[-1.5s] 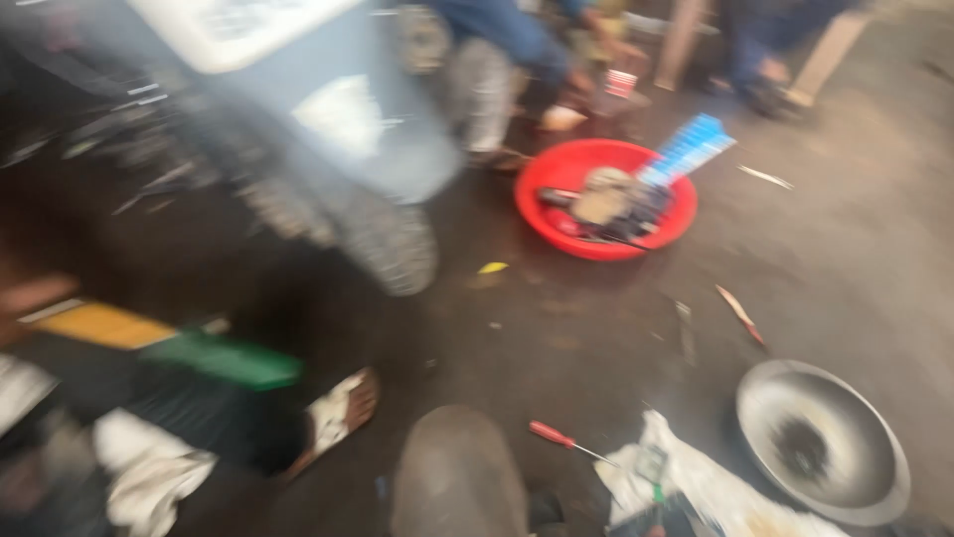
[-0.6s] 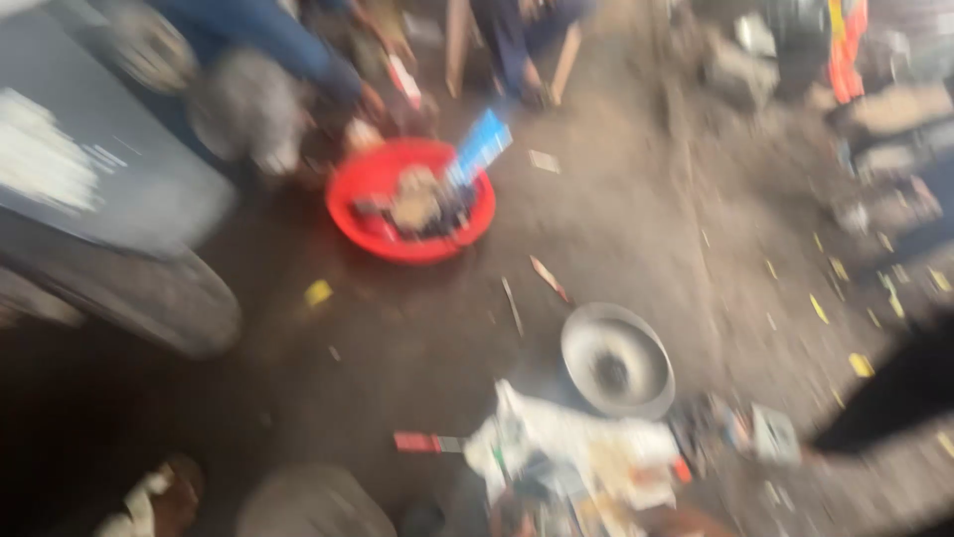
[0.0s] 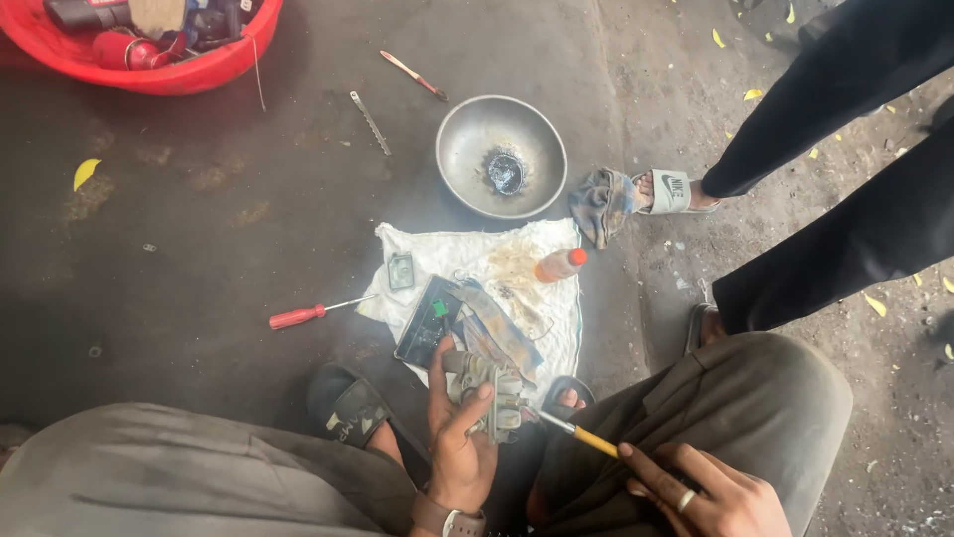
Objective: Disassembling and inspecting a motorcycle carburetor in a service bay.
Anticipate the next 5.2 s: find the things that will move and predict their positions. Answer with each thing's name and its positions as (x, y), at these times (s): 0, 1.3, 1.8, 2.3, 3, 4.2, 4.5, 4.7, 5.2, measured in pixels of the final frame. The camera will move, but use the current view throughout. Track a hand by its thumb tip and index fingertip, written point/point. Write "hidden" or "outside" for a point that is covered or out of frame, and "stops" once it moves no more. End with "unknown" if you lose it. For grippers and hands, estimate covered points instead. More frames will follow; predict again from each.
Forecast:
green-handled screwdriver with yellow shaft sleeve: (601, 445) hidden hidden (550, 431) (548, 446) (565, 463) (559, 474) (564, 478) (575, 489)
grey metal carburetor with hoses: (486, 395) (471, 394) (487, 420) (508, 454) (510, 470) (489, 458) (485, 465) (491, 464) (499, 476)
left hand: (484, 392)/(451, 336) (440, 398)/(467, 353) unknown

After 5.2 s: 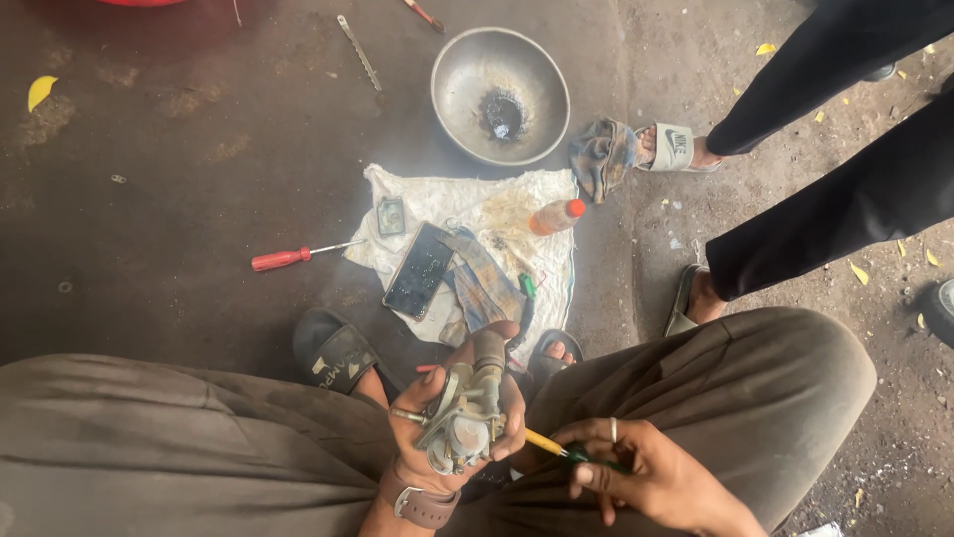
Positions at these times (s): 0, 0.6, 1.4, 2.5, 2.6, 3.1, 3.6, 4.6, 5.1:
green-handled screwdriver with yellow shaft sleeve: (544, 443) (549, 447) (548, 439) (618, 442) (612, 444) (619, 447) (620, 452) (624, 451) (627, 436)
grey metal carburetor with hoses: (464, 421) (467, 427) (476, 425) (483, 370) stops
left hand: (431, 366)/(514, 329) (436, 369)/(521, 328) (444, 368)/(523, 325) (476, 359)/(447, 304) (480, 362)/(448, 304) (487, 368)/(454, 302) stops
right hand: (575, 473)/(556, 441) (578, 489)/(569, 449) (563, 475)/(570, 421) (650, 490)/(639, 441) (645, 490)/(632, 438) (655, 486)/(640, 436) (661, 486)/(644, 441) (659, 488)/(642, 439) (652, 465)/(669, 430)

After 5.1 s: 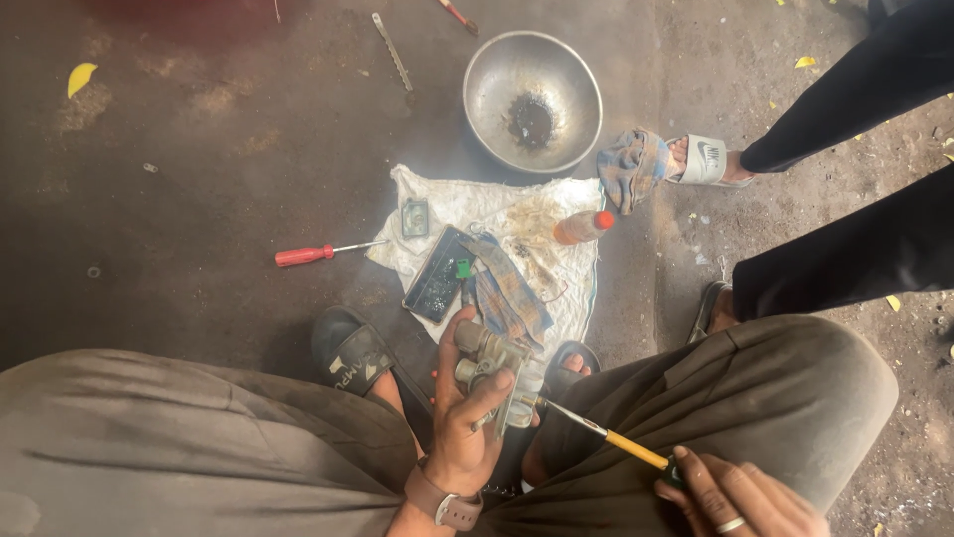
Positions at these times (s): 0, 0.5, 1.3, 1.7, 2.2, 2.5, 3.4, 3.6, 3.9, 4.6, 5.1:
green-handled screwdriver with yellow shaft sleeve: (639, 452) (623, 449) (628, 445) (627, 445) (629, 444) (625, 445) (619, 433) (617, 421) (611, 422) (613, 427) (614, 429)
left hand: (507, 381)/(473, 308) (481, 357)/(466, 306) (481, 344)/(475, 306) (482, 344)/(474, 306) (487, 343)/(474, 306) (486, 344)/(472, 305) (472, 335)/(473, 311) (476, 334)/(471, 311) (474, 334)/(473, 313) (483, 336)/(473, 309) (486, 340)/(473, 310)
right hand: (664, 484)/(683, 449) (652, 481)/(666, 442) (656, 480)/(669, 442) (656, 477)/(668, 440) (656, 475)/(670, 438) (646, 477)/(665, 436) (646, 467)/(656, 432) (642, 462)/(654, 417) (639, 467)/(652, 420) stops

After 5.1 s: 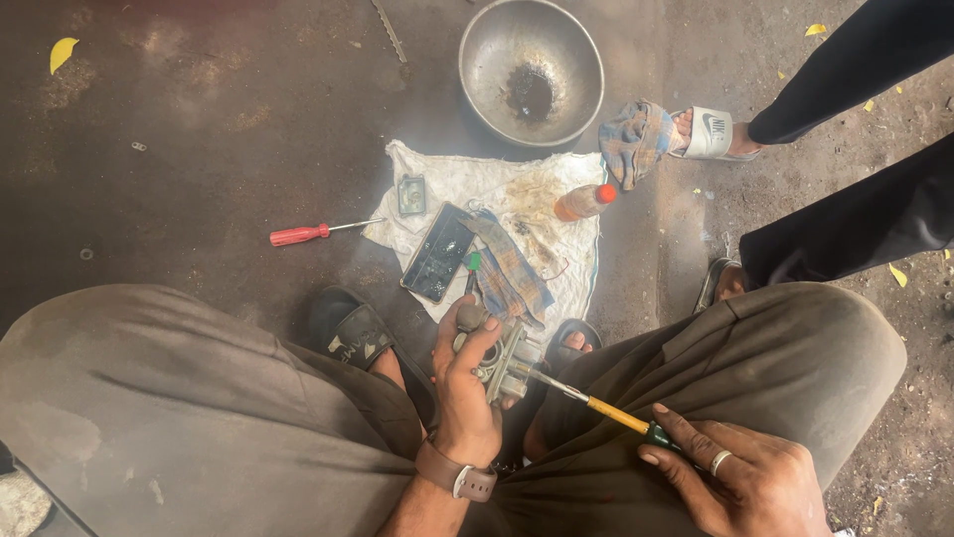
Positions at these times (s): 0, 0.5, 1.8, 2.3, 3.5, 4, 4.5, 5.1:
left hand: (490, 325)/(477, 296) (492, 324)/(478, 293) (496, 326)/(473, 290) (491, 330)/(464, 287) (498, 330)/(468, 286) (490, 324)/(467, 286) (481, 326)/(462, 287) (480, 328)/(454, 285)
right hand: (646, 457)/(662, 412) (648, 459)/(664, 410) (656, 450)/(670, 415) (662, 463)/(691, 432) (663, 446)/(676, 420) (647, 440)/(662, 403) (638, 450)/(654, 409) (635, 448)/(640, 400)

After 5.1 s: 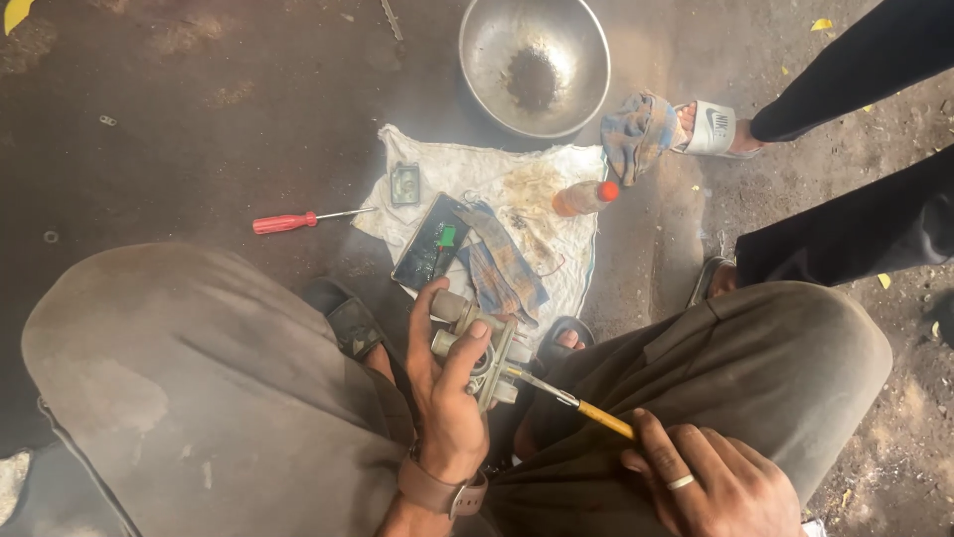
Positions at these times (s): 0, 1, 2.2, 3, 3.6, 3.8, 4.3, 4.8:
right hand: (632, 454)/(640, 406) (630, 463)/(629, 415) (636, 455)/(634, 396) (636, 454)/(635, 397) (626, 463)/(621, 397) (635, 462)/(625, 400) (624, 466)/(621, 406) (617, 464)/(616, 406)

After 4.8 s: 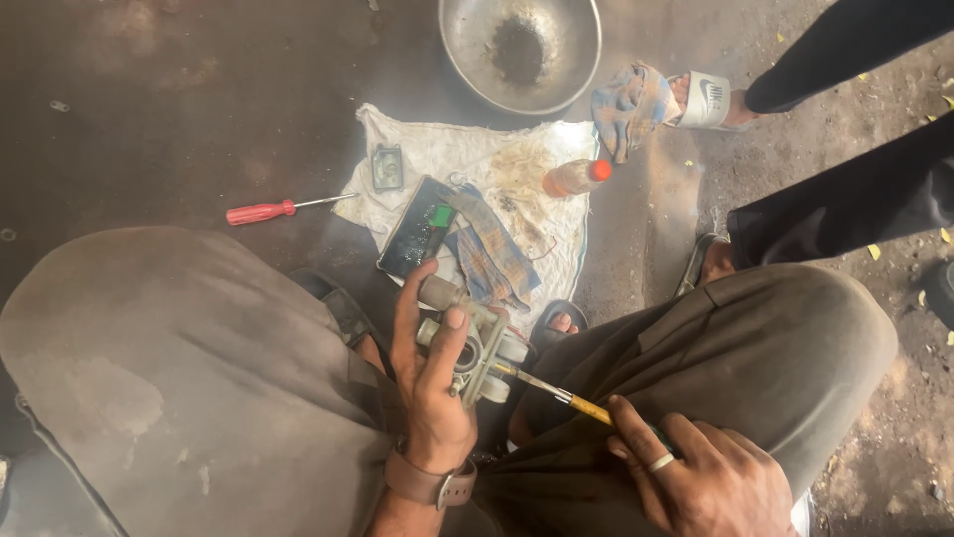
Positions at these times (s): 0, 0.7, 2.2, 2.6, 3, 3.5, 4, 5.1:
green-handled screwdriver with yellow shaft sleeve: (598, 412) (589, 408) (582, 399) (581, 399) (581, 403) stops
left hand: (459, 314)/(438, 260) (445, 311)/(430, 267) (435, 311)/(437, 273) (433, 311)/(438, 272) (436, 313)/(433, 273) (441, 315)/(429, 270) (446, 315)/(433, 273) (448, 320)/(427, 269)
right hand: (609, 447)/(607, 389) (613, 449)/(608, 394) (607, 441)/(595, 373) (606, 442)/(592, 375) (607, 449)/(592, 381) stops

